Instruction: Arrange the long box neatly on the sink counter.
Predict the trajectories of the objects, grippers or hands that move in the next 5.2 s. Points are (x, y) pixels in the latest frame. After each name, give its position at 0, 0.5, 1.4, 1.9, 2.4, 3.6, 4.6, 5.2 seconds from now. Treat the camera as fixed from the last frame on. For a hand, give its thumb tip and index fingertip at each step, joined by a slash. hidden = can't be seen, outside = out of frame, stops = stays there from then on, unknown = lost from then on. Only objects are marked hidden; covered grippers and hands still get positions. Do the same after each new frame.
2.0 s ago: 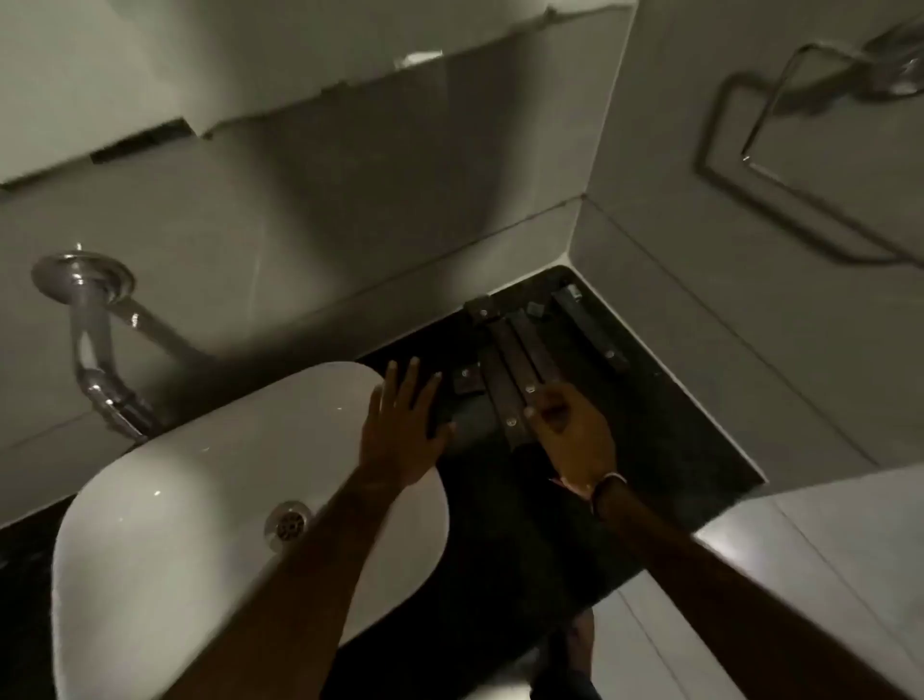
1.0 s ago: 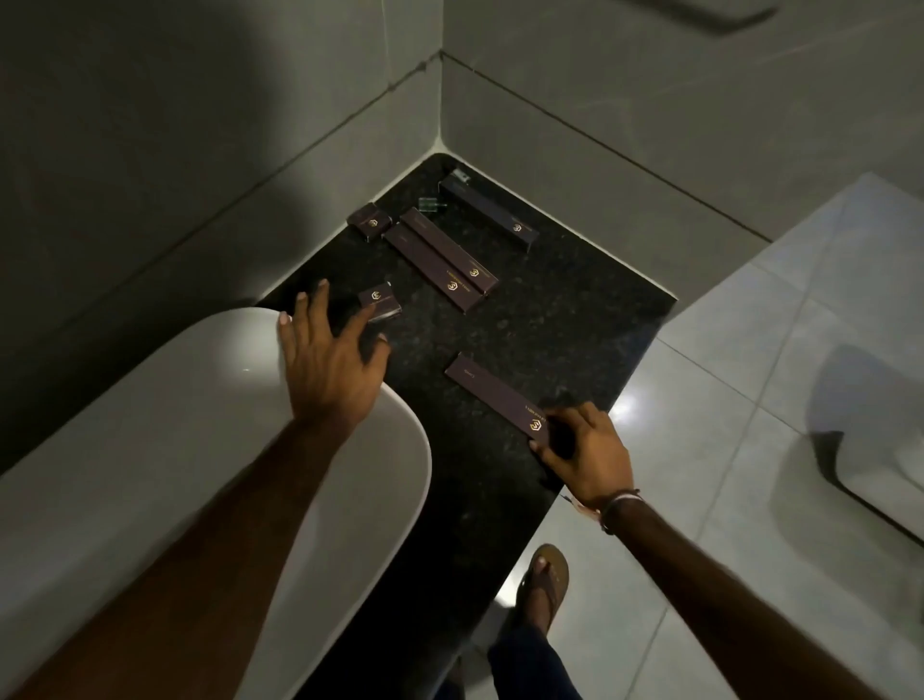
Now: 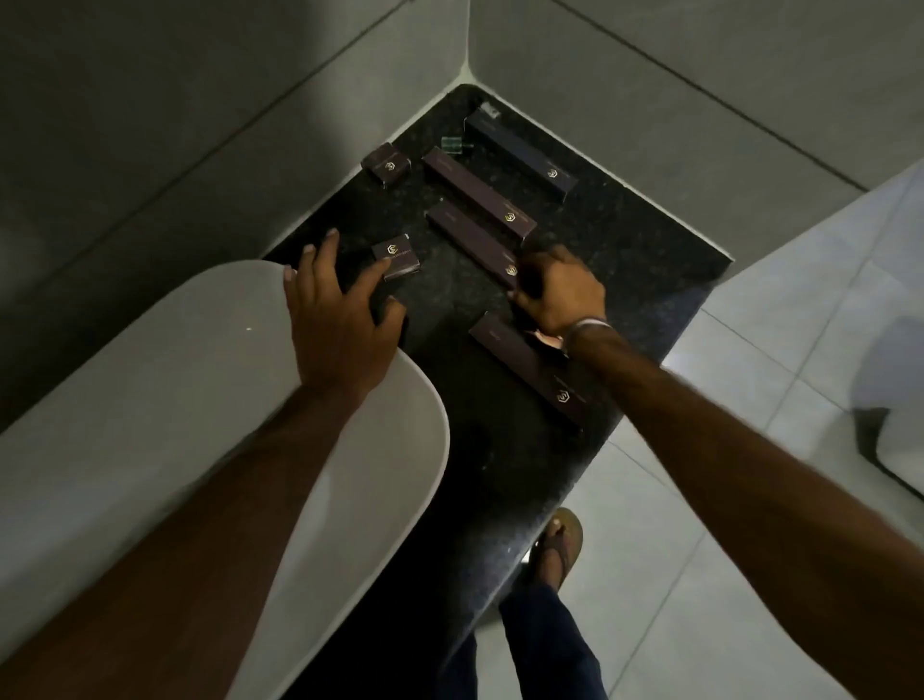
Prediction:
long brown box: (475, 244) (561, 320) (555, 330) stops
long brown box: (479, 193) (479, 193) (479, 193) (473, 189) (580, 287) (586, 293) stops
long dark blue box: (521, 153) (521, 153) (521, 153) (521, 153) (521, 153) (521, 153) (605, 260) (594, 251)
left hand: (381, 302)/(376, 266) (383, 301)/(376, 267) (378, 300)/(378, 267) (378, 298)/(380, 275) (380, 298)/(383, 276) (379, 302)/(388, 292) (380, 299)/(386, 304) (380, 300)/(387, 303)
right hand: (513, 295)/(524, 264) (599, 370)/(613, 342) (592, 379)/(609, 343) (512, 237)/(526, 209) (628, 341)/(637, 318) (576, 215)/(596, 197) (649, 309)/(664, 294) (646, 303)/(661, 288)

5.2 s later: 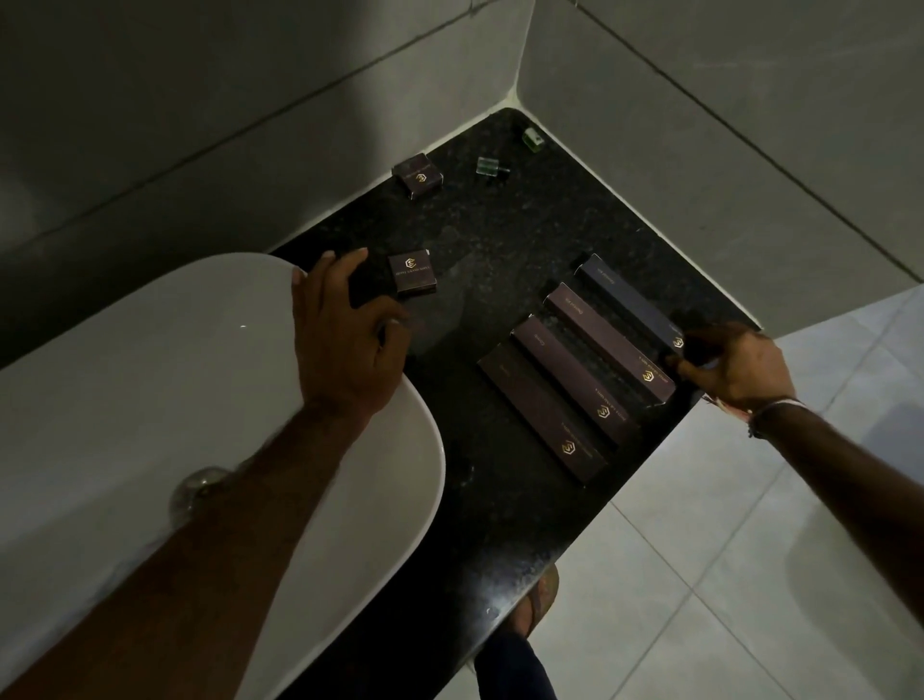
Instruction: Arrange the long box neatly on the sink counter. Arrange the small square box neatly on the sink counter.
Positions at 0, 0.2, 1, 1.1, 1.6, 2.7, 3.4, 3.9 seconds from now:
long dark blue box: (632, 303) (614, 291) stops
small square brown box: (413, 271) (413, 271) (434, 277) (449, 283) (455, 323) stops
small square brown box: (419, 176) (419, 176) (419, 176) (419, 176) (419, 176) (417, 183) (499, 283) (500, 290)
right hand: (670, 360)/(686, 347) (672, 335)/(709, 306) (446, 287)/(449, 255) (453, 298)/(472, 262) (436, 335)/(477, 308) (410, 198)/(443, 171) (486, 293)/(512, 272) (489, 303)/(512, 279)

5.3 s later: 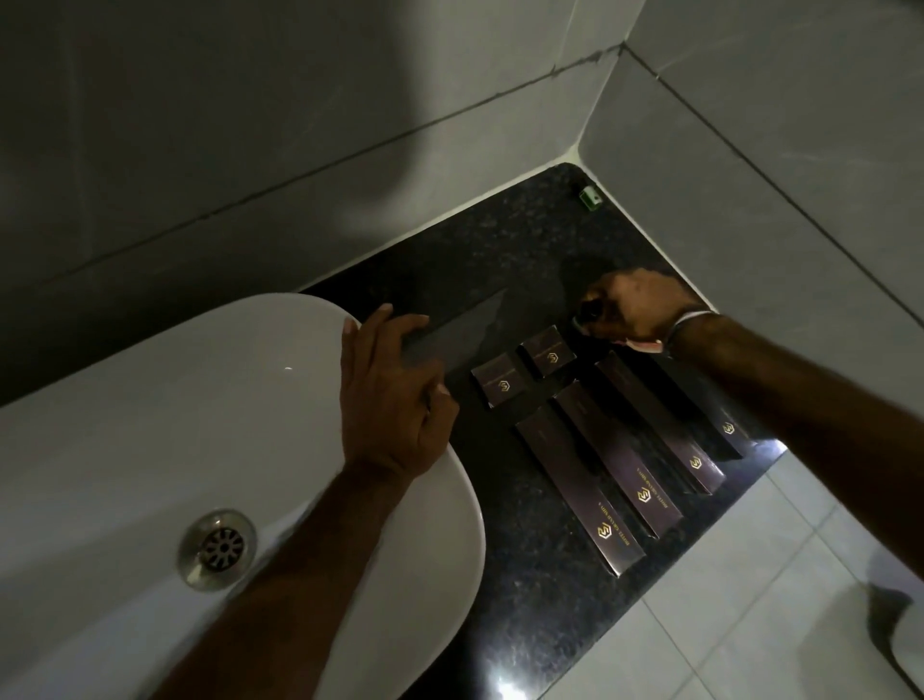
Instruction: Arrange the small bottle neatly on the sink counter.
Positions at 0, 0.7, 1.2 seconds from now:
right hand: (581, 326)/(586, 306) (606, 231)/(618, 214) (585, 213)/(604, 199)

